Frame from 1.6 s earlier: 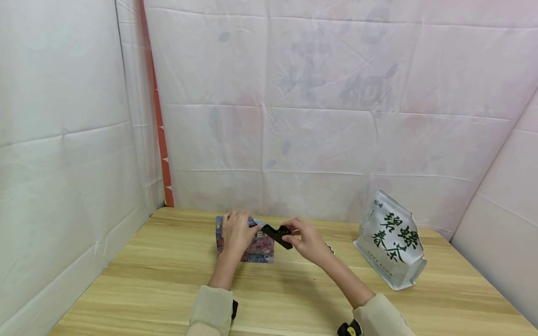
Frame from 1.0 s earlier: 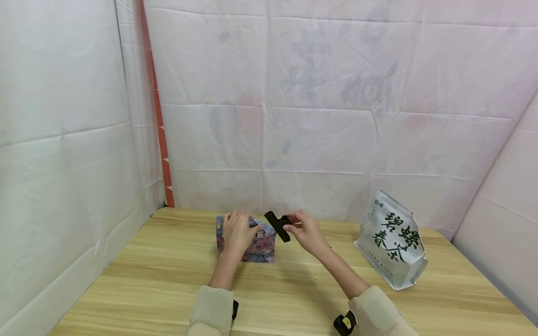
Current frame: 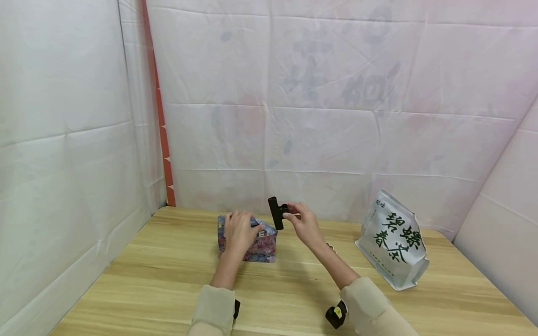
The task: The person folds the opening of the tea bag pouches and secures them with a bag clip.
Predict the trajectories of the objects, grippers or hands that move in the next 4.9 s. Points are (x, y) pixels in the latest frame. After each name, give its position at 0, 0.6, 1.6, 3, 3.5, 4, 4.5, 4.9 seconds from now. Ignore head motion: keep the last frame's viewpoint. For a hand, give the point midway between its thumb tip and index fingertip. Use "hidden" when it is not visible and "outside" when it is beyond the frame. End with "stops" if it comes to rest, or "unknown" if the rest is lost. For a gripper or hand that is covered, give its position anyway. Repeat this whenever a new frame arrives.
black bag clip: (277, 213) (275, 212) (272, 212) (268, 220) (265, 222) stops
left hand: (268, 226) (268, 227) (267, 227) (254, 226) stops
right hand: (292, 212) (290, 211) (287, 212) (283, 218) (278, 218) (273, 223) stops

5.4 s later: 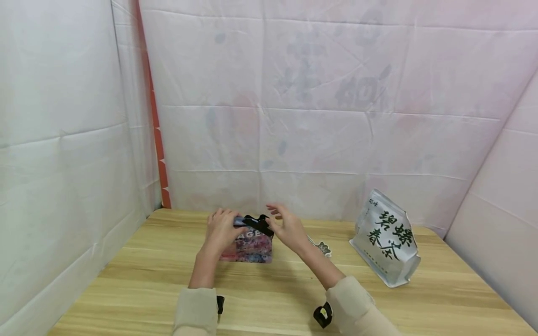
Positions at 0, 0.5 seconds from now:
right hand: (274, 214) (304, 213)

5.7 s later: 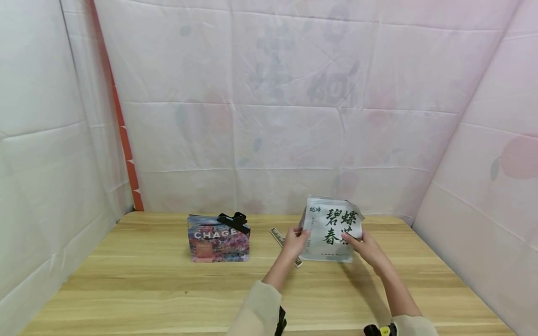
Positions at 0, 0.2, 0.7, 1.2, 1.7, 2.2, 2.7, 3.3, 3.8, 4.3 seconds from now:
left hand: (315, 231) (313, 230) (308, 228) (306, 228) (306, 228) (306, 229) (305, 229) (304, 228) (315, 207) (348, 199)
right hand: (356, 235) (353, 235) (350, 231) (349, 233) (357, 228) (368, 215) (365, 210) (356, 214) stops

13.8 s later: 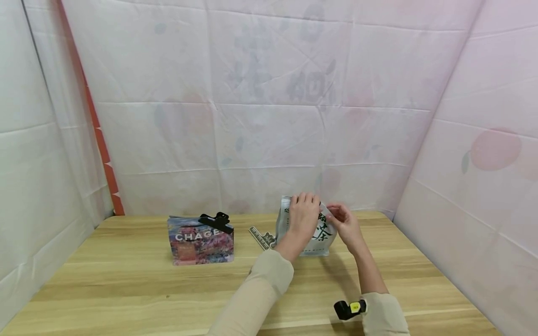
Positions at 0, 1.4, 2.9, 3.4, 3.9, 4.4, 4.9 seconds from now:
left hand: (329, 207) (329, 206) (288, 201) (280, 228) (280, 242) (277, 242) (274, 245)

